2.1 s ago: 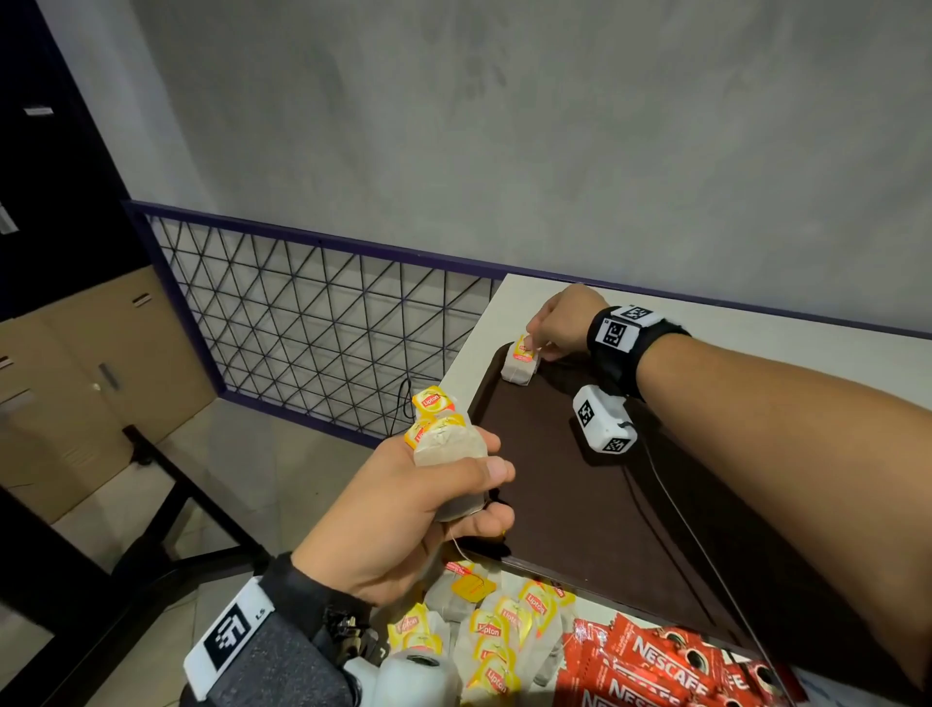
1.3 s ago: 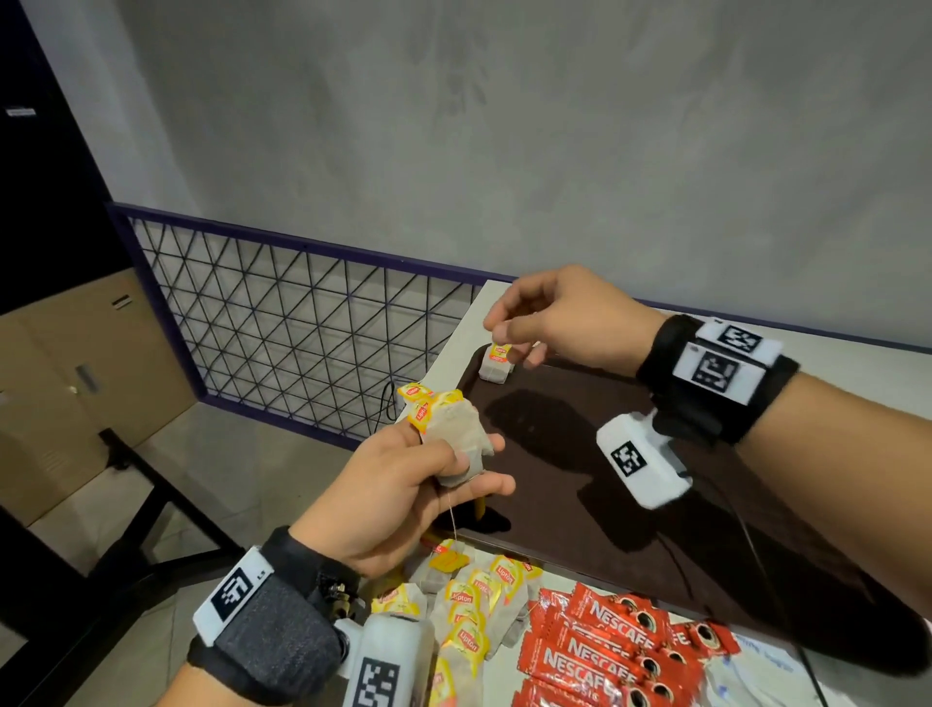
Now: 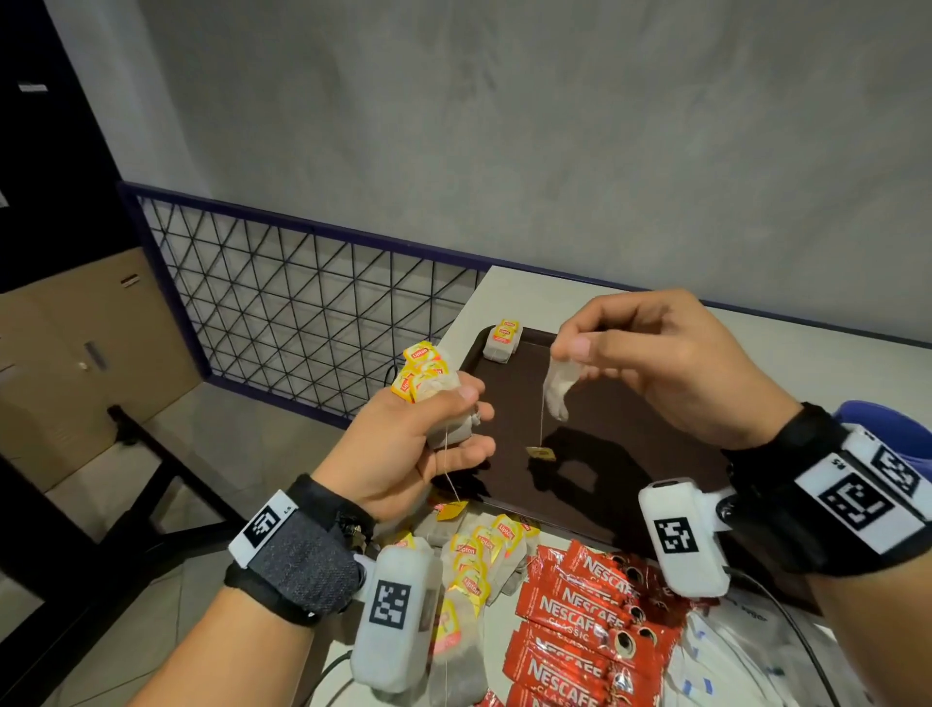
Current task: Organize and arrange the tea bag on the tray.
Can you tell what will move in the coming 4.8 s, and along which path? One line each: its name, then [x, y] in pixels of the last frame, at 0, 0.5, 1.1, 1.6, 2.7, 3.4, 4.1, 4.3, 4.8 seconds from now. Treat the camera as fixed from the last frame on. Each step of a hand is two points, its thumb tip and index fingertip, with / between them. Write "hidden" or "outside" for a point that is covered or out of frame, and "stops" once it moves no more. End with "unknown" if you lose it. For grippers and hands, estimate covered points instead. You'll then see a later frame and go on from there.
bunch of yellow-tagged tea bags: [433, 388] [433, 380] [410, 364] [404, 359] [418, 368] [410, 365] [446, 391] [453, 395] [451, 398]
yellow-tagged tea bag: [559, 386] [530, 407] [493, 366] [489, 367] [502, 386] [493, 374] [513, 422] [517, 431] [515, 431]
left hand: [472, 389]/[482, 388] [489, 400]/[501, 389] [470, 376]/[470, 377] [468, 375]/[468, 374] [482, 390]/[478, 388] [471, 379]/[476, 376] [496, 420]/[494, 417] [500, 424]/[498, 424] [500, 419]/[498, 427]
right hand: [575, 347]/[561, 356] [533, 389]/[509, 350] [494, 477]/[468, 441] [476, 444]/[477, 439] [483, 511]/[451, 461] [495, 488]/[488, 481] [539, 394]/[518, 376] [541, 403]/[513, 389] [512, 394]/[510, 384]

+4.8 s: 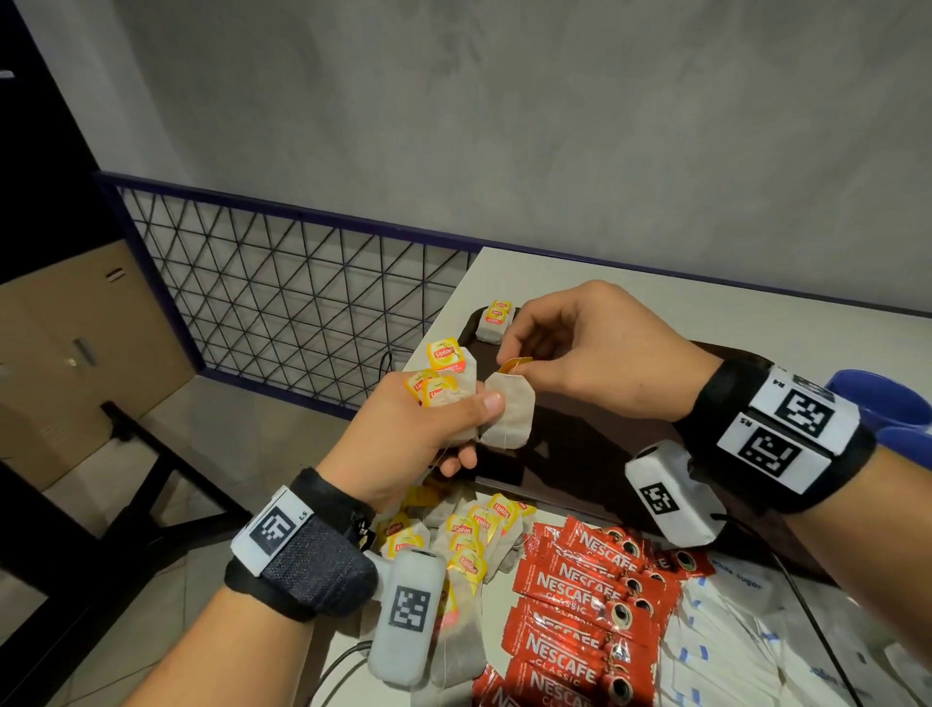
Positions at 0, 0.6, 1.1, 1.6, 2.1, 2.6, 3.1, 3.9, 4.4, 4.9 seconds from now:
bunch of yellow-tagged tea bags: [443, 379] [438, 383] [436, 383] [438, 383] [436, 381] [440, 385] [448, 390] [434, 372] [426, 368] [405, 354]
yellow-tagged tea bag: [508, 410] [511, 415] [505, 422] [501, 426] [502, 419] [509, 420] [508, 431] [511, 421] [500, 407] [500, 377]
left hand: [493, 399]/[491, 407] [487, 401]/[490, 394] [489, 400]/[495, 404] [482, 404]/[482, 407] [479, 388]/[485, 401] [485, 393]/[482, 413] [489, 396]/[489, 410] [489, 397]/[494, 394] [480, 397]/[477, 388] [464, 370]/[463, 367]
right hand: [504, 372]/[502, 363] [507, 360]/[500, 347] [512, 366]/[498, 345] [504, 373]/[482, 379] [506, 376]/[492, 359] [517, 354]/[511, 338] [500, 369]/[492, 344] [493, 379]/[498, 354] [509, 372]/[502, 359] [505, 348]/[502, 351]

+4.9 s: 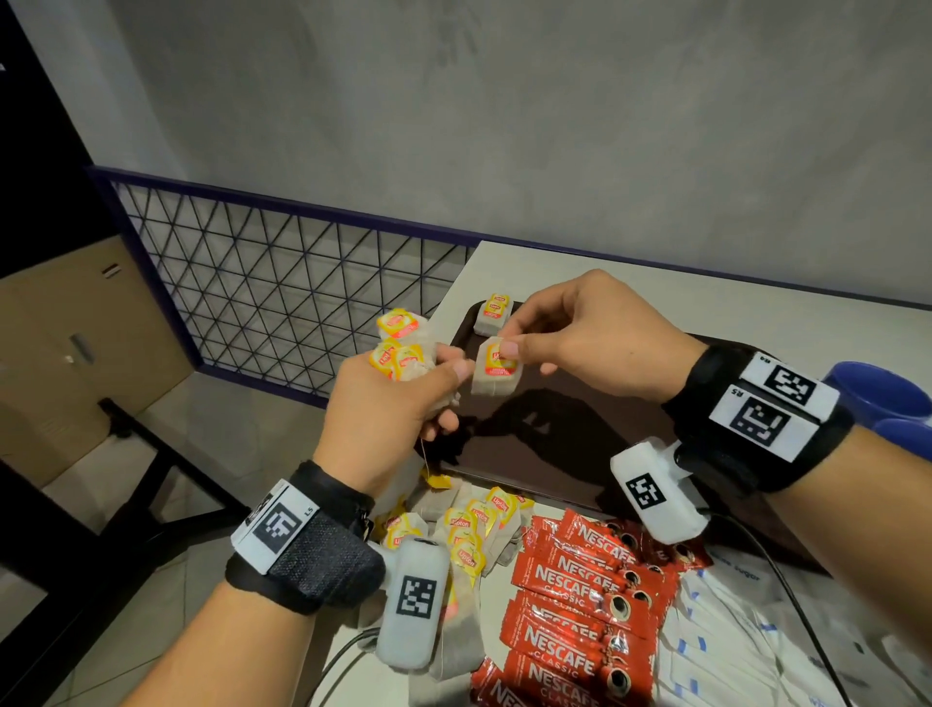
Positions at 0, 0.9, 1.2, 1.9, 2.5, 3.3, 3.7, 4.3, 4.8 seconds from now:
bunch of yellow-tagged tea bags: [402, 347] [410, 360] [415, 360] [417, 361] [451, 362] [428, 362] [433, 359] [450, 373] [426, 354]
yellow-tagged tea bag: [497, 367] [483, 328] stops
yellow-tagged tea bag: hidden hidden hidden hidden hidden [541, 379] [530, 405] [519, 440] [502, 400]
left hand: [462, 363]/[460, 360] [456, 367]/[461, 367] [460, 369]/[463, 368] [454, 371]/[462, 365] [469, 389]/[493, 376] [456, 358]/[479, 366] [491, 386]/[494, 386] [505, 412]/[505, 409] [488, 383]/[485, 381]
right hand: [503, 341]/[500, 344] [496, 328]/[499, 328] [498, 324]/[497, 323] [500, 306]/[504, 307] [460, 316]/[458, 308] [561, 349]/[530, 362] [540, 402]/[515, 356] [519, 431]/[501, 353] [510, 427]/[504, 396]

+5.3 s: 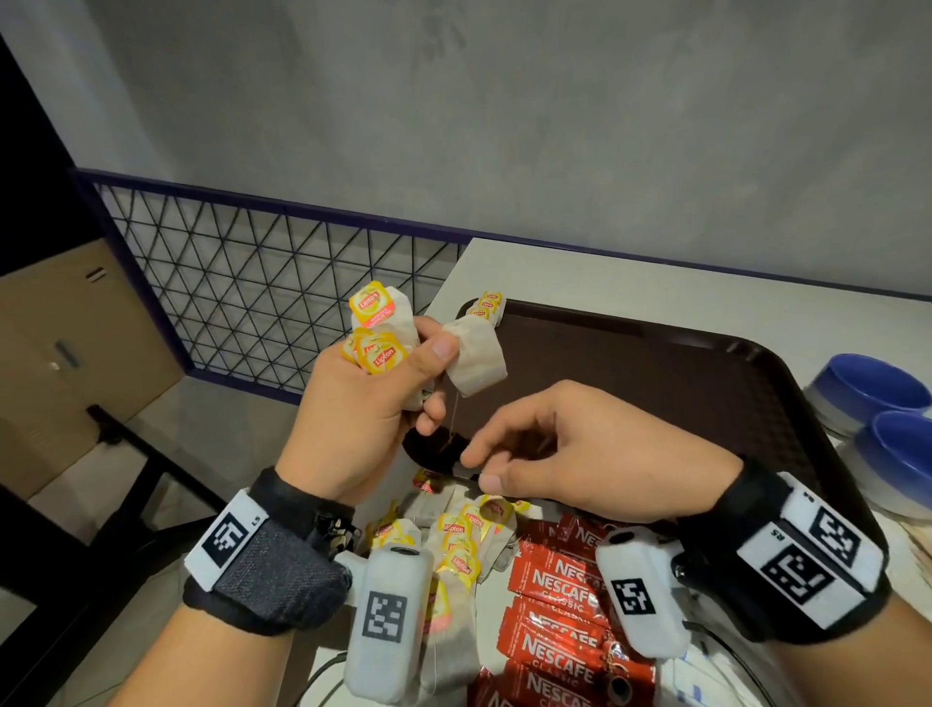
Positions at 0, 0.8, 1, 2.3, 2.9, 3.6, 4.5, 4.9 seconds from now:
bunch of yellow-tagged tea bags: [382, 331] [363, 321] [364, 325] [439, 359] [455, 371] [441, 361] [439, 360] [435, 355]
yellow-tagged tea bag: [475, 356] [444, 355] [441, 360] [502, 414] [518, 430] [510, 416] [511, 419] [515, 412]
left hand: [446, 344]/[442, 344] [429, 331]/[427, 333] [429, 335]/[429, 341] [487, 388]/[487, 392] [499, 400]/[507, 399] [492, 388]/[500, 391] [491, 395]/[485, 391] [489, 385]/[481, 382]
right hand: [481, 475]/[470, 466] [464, 464]/[463, 471] [465, 485]/[471, 489] [529, 379]/[516, 373] [536, 367]/[526, 365] [514, 394]/[521, 391] [517, 401]/[509, 392] [546, 369]/[518, 363]

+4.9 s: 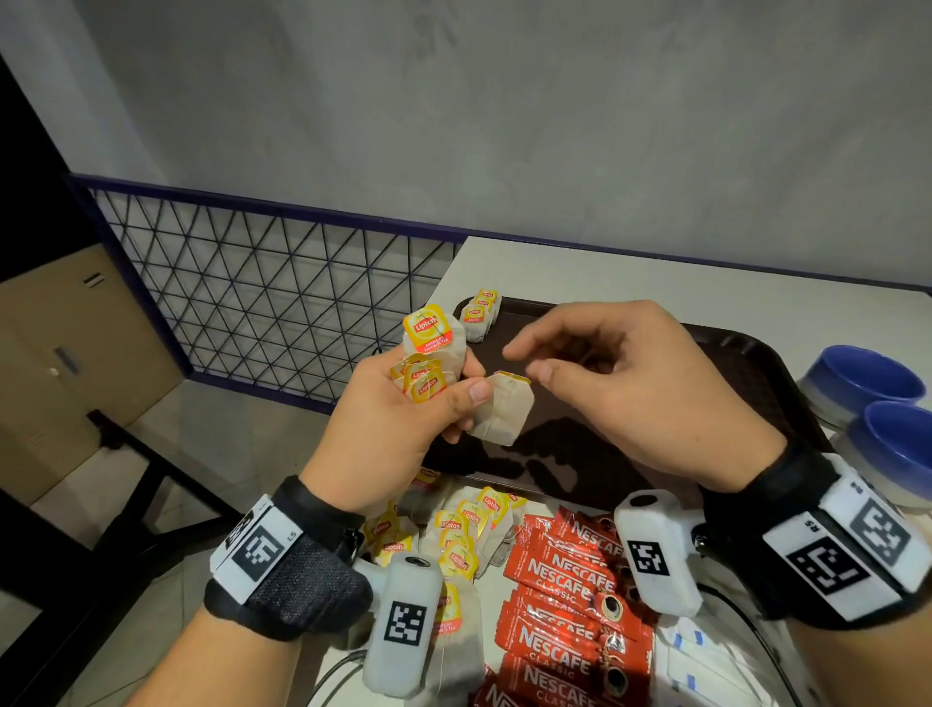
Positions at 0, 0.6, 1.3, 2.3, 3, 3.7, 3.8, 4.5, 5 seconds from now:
bunch of yellow-tagged tea bags: [428, 354] [427, 357] [459, 378] [404, 355] [397, 355] [408, 361] [416, 361] [452, 366] [426, 367]
yellow-tagged tea bag: [502, 408] [500, 437] [521, 390] [503, 352] [449, 335] [458, 333] stops
left hand: [482, 382]/[474, 380] [484, 397]/[485, 384] [518, 425]/[507, 408] [448, 383]/[442, 363] [438, 385]/[436, 362] [423, 405]/[442, 363] [436, 405]/[450, 366] [484, 406]/[491, 373] [486, 404]/[496, 368]
right hand: [538, 365]/[510, 360] [517, 411]/[496, 400] [540, 370]/[532, 353] [532, 335]/[515, 331] [478, 323]/[473, 317] [487, 304]/[484, 303] [479, 297]/[474, 299] [481, 361]/[472, 334] [487, 352]/[468, 331]

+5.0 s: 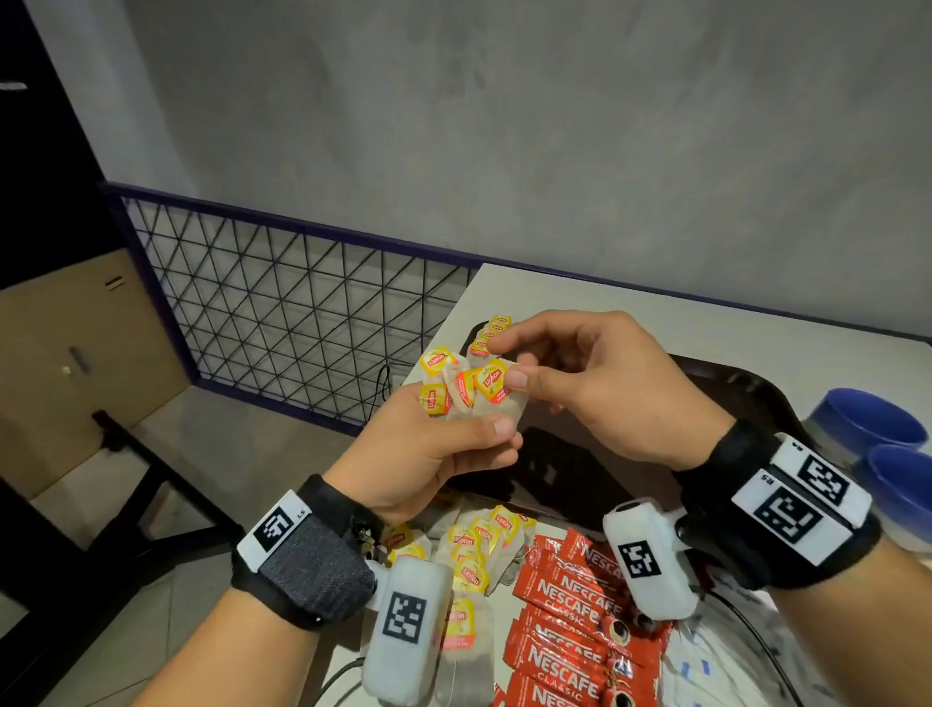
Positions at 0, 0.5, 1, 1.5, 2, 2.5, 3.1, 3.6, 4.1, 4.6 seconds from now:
bunch of yellow-tagged tea bags: [451, 385] [451, 385] [452, 378] [451, 381] [448, 379] [442, 373] [414, 366] stops
yellow-tagged tea bag: [499, 389] [527, 393] [527, 408] [524, 409] [525, 406] [512, 407] [528, 349] [473, 372] stops
left hand: [508, 423]/[516, 390] [488, 382]/[511, 386] [498, 399]/[509, 392] [500, 408]/[502, 403] [495, 406]/[501, 398] [487, 393]/[495, 392] [451, 392]/[451, 373] [444, 399]/[449, 381] [445, 400]/[450, 380] [437, 410]/[448, 381]
right hand: [511, 374]/[494, 353] [539, 360]/[532, 359] [529, 377]/[512, 364] [525, 377]/[514, 368] [532, 371]/[528, 369] [528, 392]/[515, 369] [536, 328]/[525, 328] [489, 357]/[486, 355] [501, 363]/[501, 362] [506, 349]/[506, 351]

